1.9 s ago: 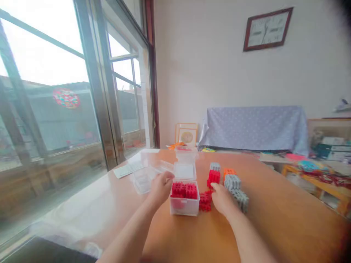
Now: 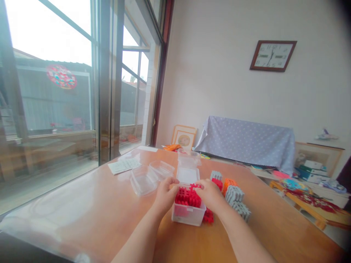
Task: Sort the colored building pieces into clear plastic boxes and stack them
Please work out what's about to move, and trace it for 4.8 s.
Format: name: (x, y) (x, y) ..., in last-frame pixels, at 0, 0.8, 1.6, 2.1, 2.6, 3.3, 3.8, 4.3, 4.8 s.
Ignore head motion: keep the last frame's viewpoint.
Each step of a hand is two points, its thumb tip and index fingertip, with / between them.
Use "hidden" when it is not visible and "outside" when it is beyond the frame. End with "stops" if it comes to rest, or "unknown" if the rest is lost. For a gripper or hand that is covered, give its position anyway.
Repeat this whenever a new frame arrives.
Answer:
red waffle building piece: (208, 213) (208, 213) (210, 205) (211, 194) (194, 197) (194, 198) hidden hidden hidden
red waffle building piece: hidden hidden hidden (208, 217) (208, 217) (208, 217) (208, 217) (212, 214) (206, 197)
left hand: (176, 187)/(179, 185) (177, 189)/(179, 186) (175, 187)/(178, 185) (176, 186)/(178, 182) (182, 194)/(187, 196) (186, 201)/(193, 204) (182, 192)/(185, 198) stops
right hand: (197, 189)/(195, 184) (200, 188)/(197, 185) (206, 206)/(210, 206) (217, 192)/(217, 194) (202, 202)/(200, 201) (204, 204)/(200, 207) (209, 211)/(210, 205) (210, 216)/(214, 215) (211, 195)/(211, 196)

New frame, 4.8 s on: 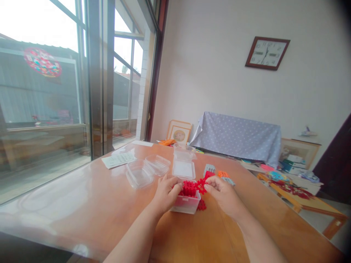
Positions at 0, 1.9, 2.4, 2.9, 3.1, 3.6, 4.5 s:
red waffle building piece: (202, 205) (202, 205) (203, 203) (204, 183) (196, 187) (191, 191) hidden
left hand: (180, 185)/(182, 192) (174, 180)/(178, 186) (175, 179)/(176, 185) (174, 178)/(176, 184) (174, 178)/(176, 184) (174, 179)/(175, 185) (165, 170)/(172, 172)
right hand: (206, 186)/(206, 187) (204, 196)/(202, 189) (203, 204)/(205, 199) (209, 183)/(206, 179) (201, 186)/(197, 183) (197, 192)/(192, 194) (203, 162)/(194, 164)

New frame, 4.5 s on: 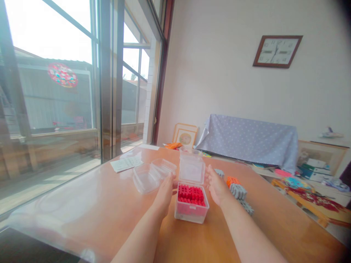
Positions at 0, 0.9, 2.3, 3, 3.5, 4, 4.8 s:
clear box with picture label on lid: (191, 204) (191, 204) (191, 203) (191, 203) (188, 200) (188, 199) (272, 204)
left hand: (171, 175)/(178, 177) (184, 194)/(185, 186) (186, 195)/(187, 188) (186, 189)/(185, 183) (178, 181)/(183, 184) (179, 189)/(180, 198) (286, 198)/(286, 205)
right hand: (210, 167)/(201, 168) (200, 208)/(199, 196) (199, 210)/(200, 196) (208, 204)/(211, 191) (211, 198)/(204, 205) (214, 201)/(204, 211) outside/(316, 214)

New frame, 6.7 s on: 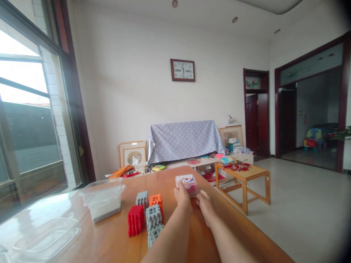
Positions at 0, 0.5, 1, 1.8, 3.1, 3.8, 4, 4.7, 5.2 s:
plain clear hinged box: (106, 209) (106, 209) (106, 209) (106, 209) (93, 209) (103, 207) (99, 209) (93, 221) outside
clear plastic tub: (103, 194) (103, 194) (103, 194) (105, 193) (33, 242) (36, 241) stops

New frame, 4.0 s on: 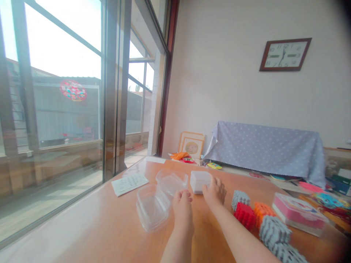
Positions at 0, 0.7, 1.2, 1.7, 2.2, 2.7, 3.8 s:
plain clear hinged box: (200, 183) (204, 191) (221, 238) (232, 246) (233, 245) (229, 243) (234, 238)
left hand: (188, 192)/(189, 194) (199, 198)/(197, 194) (205, 194)/(204, 197) (227, 254)/(216, 207) (231, 229)/(222, 208) (213, 198)/(210, 204) (207, 196)/(203, 197)
right hand: (208, 186)/(210, 176) (211, 192)/(207, 183) (243, 255)/(228, 232) (252, 232)/(246, 218) (265, 229)/(250, 216) (250, 238)/(241, 223) (260, 232)/(251, 221)

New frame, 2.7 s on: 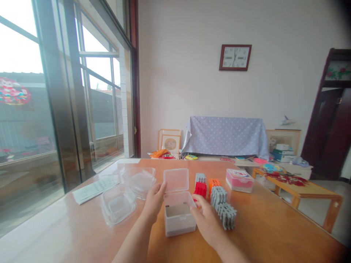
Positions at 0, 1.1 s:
right hand: (193, 206)/(191, 197) (198, 199)/(197, 194)

